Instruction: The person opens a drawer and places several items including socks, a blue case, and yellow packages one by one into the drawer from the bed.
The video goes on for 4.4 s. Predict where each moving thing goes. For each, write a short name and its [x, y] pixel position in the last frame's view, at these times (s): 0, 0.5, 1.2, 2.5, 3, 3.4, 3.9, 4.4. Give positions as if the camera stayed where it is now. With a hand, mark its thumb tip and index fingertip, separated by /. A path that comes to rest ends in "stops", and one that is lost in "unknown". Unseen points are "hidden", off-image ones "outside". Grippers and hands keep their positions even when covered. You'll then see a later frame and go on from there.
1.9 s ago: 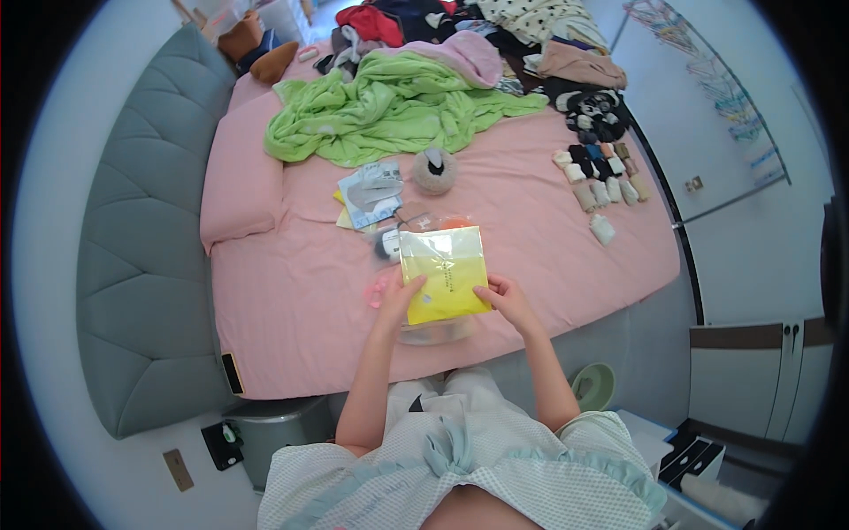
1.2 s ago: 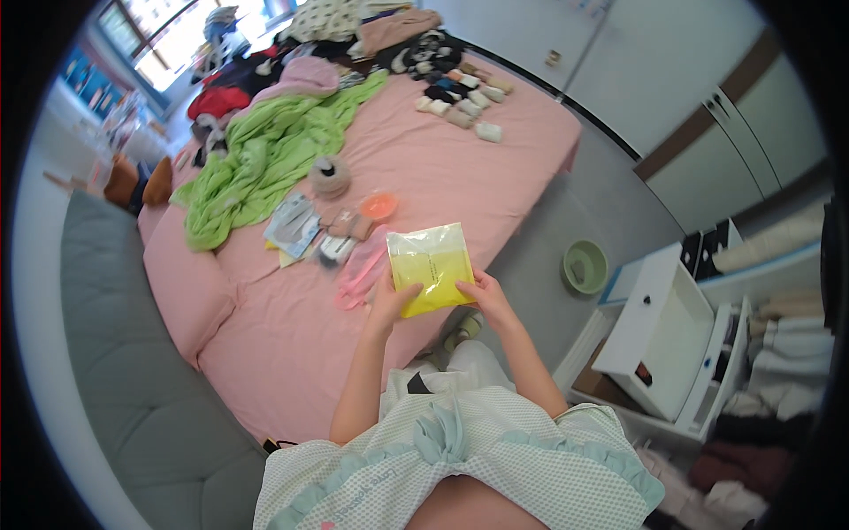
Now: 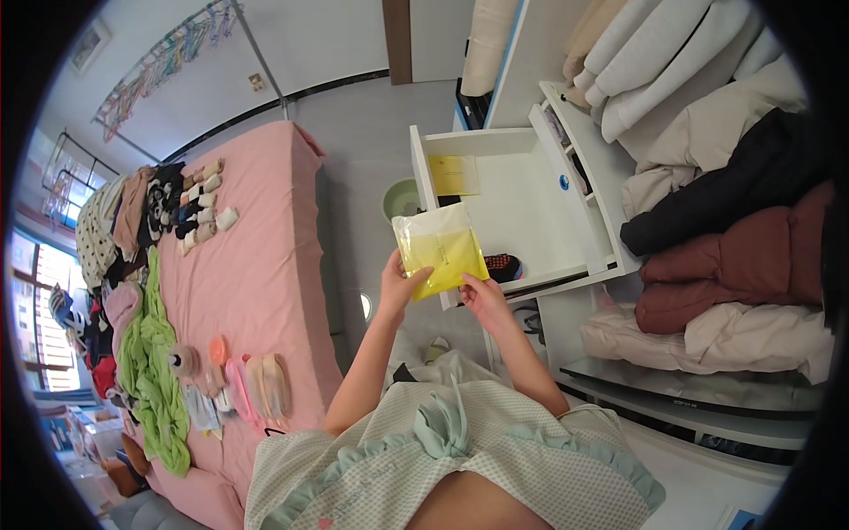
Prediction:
yellow and white package: [439, 249] [468, 200] [503, 186] [521, 182] [519, 179] stops
yellow and white package: [452, 175] [452, 175] [452, 175] [481, 168] [471, 171] stops
left hand: [430, 271]/[417, 248] [450, 214]/[441, 194] [489, 205]/[477, 181] [485, 202]/[496, 180] [482, 200]/[489, 183] [479, 201]/[483, 183] [486, 213]/[488, 188] [430, 206]/[431, 196]
right hand: [467, 276]/[464, 273] [478, 230]/[475, 229] [510, 211]/[509, 213] [528, 200]/[544, 202] [527, 198]/[545, 200] [525, 197]/[544, 200] [512, 203]/[525, 192] [461, 196]/[452, 193]

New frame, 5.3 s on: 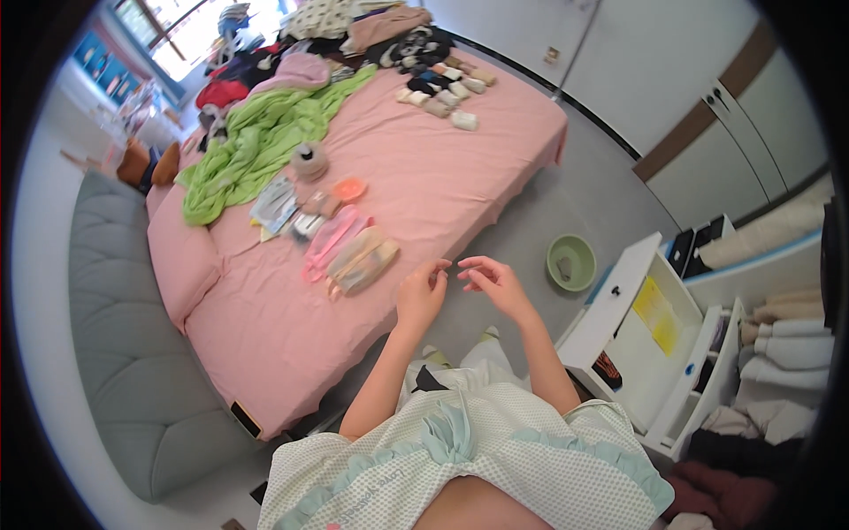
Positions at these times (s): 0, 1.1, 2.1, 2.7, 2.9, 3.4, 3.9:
yellow package with square label: [265, 235] [265, 235] [265, 235] [277, 235] [277, 239] [271, 233] [294, 188]
left hand: [444, 274]/[447, 266] [317, 267]/[312, 262] [279, 254]/[269, 254] [280, 255]/[275, 254] [283, 264]/[278, 263] [289, 265]/[279, 259] [314, 219]/[299, 216]
right hand: [474, 274]/[464, 265] [315, 235]/[310, 238] [297, 227]/[300, 228] [297, 229]/[301, 228] [298, 234]/[300, 233] [305, 227]/[304, 224] [340, 184]/[336, 181]

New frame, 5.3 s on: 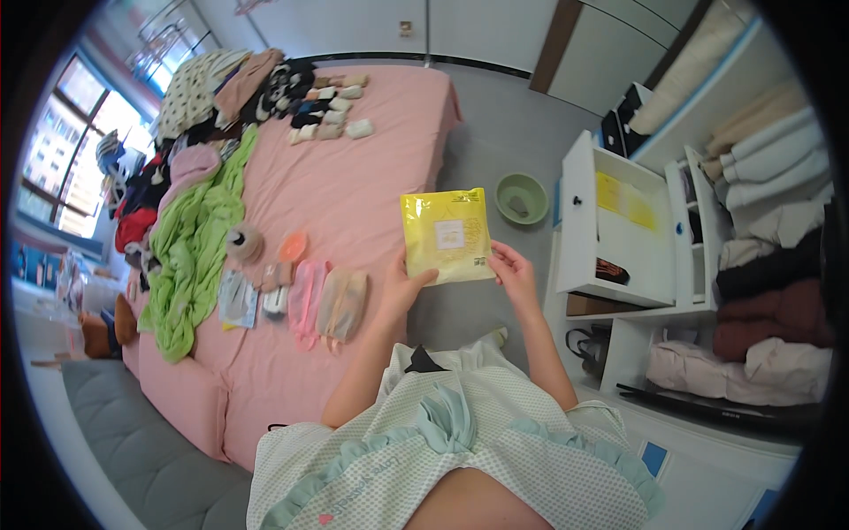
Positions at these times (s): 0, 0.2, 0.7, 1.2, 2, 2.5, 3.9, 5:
yellow package with square label: [447, 236] [519, 227] [607, 238] [617, 230] [623, 241] [628, 252] [646, 242] [646, 242]
left hand: [437, 272]/[425, 244] [506, 262]/[498, 234] [595, 260]/[591, 238] [608, 246]/[606, 227] [610, 251]/[607, 242] [614, 262]/[612, 246] [619, 220]/[619, 219] [406, 292]/[406, 284]
right hand: [492, 258]/[490, 243] [554, 257]/[552, 243] [624, 271]/[626, 256] [629, 256]/[632, 251] [632, 258]/[631, 260] [635, 273]/[633, 274] [642, 232]/[636, 226] [459, 256]/[447, 255]

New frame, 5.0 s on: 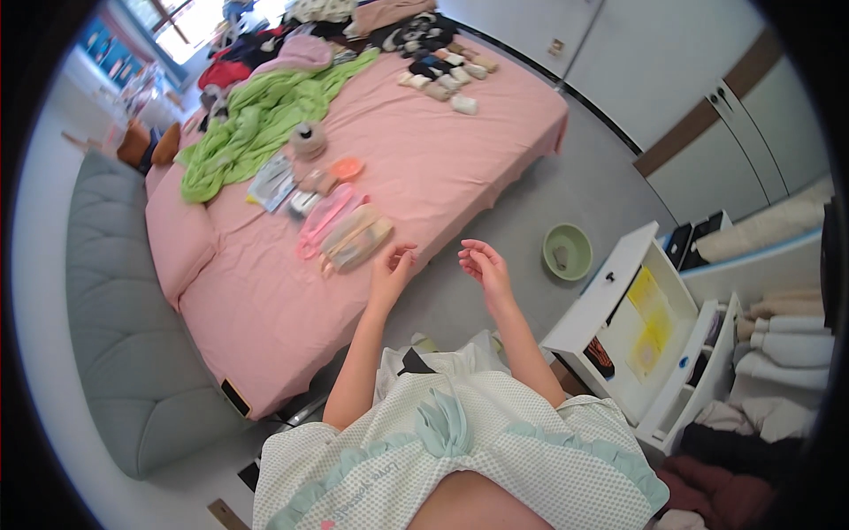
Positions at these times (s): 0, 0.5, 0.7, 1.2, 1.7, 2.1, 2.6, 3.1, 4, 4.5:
yellow and white package: [251, 197] [251, 197] [251, 197] [251, 197] [251, 197] [251, 197] [251, 197] [247, 201] [271, 202] [288, 184]
left hand: [410, 254]/[414, 248] [320, 255]/[324, 249] [305, 242]/[308, 235] [306, 233]/[308, 228] [279, 242]/[282, 238] [280, 231]/[280, 226] [282, 223]/[280, 221] [276, 216]/[277, 218] [280, 220]/[281, 221] [291, 207]/[291, 208]
right hand: [474, 251]/[464, 244] [373, 227]/[365, 227] [348, 208]/[341, 211] [317, 212]/[313, 217] [289, 209]/[289, 211] [290, 200]/[292, 207] [292, 203]/[292, 200] [284, 197]/[287, 195] [295, 209]/[294, 202] [313, 188]/[314, 173]

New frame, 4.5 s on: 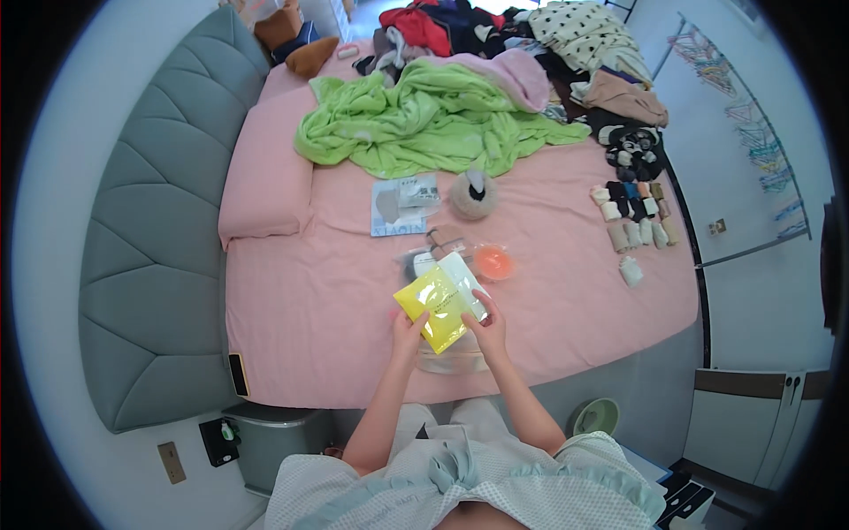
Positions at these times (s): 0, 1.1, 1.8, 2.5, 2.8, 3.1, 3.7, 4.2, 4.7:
yellow and white package: [443, 301] [493, 419] [545, 509] outside outside outside outside [573, 519] [578, 526]
left hand: [425, 311]/[422, 302] [463, 407]/[470, 378] [529, 494]/[545, 474] outside outside outside outside/[573, 527] [561, 516]/[566, 512] [570, 525]/[575, 520]
right hand: [463, 314]/[475, 290] [516, 419]/[529, 402] [526, 514]/[541, 505] outside outside outside outside outside outside

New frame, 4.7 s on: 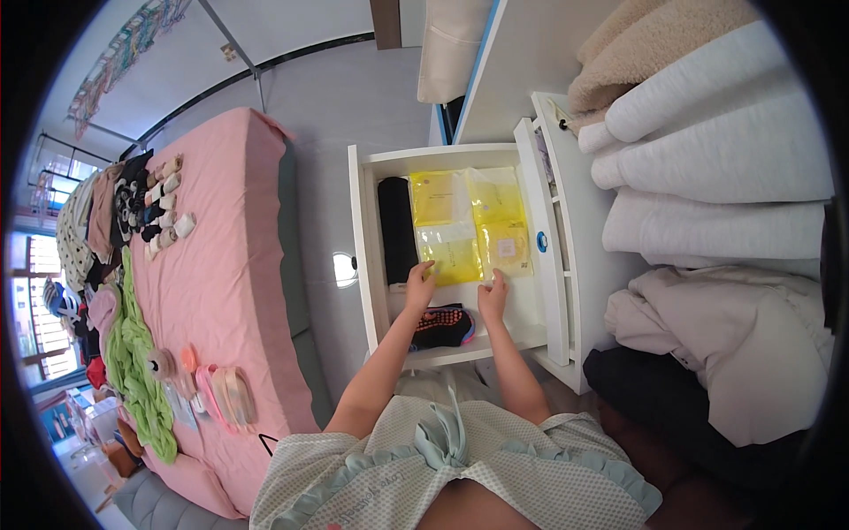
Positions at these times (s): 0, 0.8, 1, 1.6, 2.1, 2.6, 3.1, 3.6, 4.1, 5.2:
tan knit glove: [188, 386] [188, 386] [188, 386] [188, 386] [188, 386] [188, 386] [188, 386] [191, 383] [184, 392] [199, 444]
left hand: [432, 274]/[432, 262] [334, 302]/[335, 282] [280, 340]/[278, 324] [229, 433]/[223, 424] [219, 423]/[212, 415] [203, 407]/[200, 401] [205, 401]/[205, 398] [204, 386]/[209, 389] [197, 394]/[199, 395] [210, 445]/[196, 432]
right hand: [483, 287]/[496, 270] [376, 281]/[365, 258] [306, 326]/[288, 306] [244, 423]/[230, 419] [217, 413]/[209, 410] [195, 395]/[192, 394] [195, 389]/[192, 385] [196, 374]/[191, 365] [194, 389]/[192, 382] [215, 438]/[209, 424]

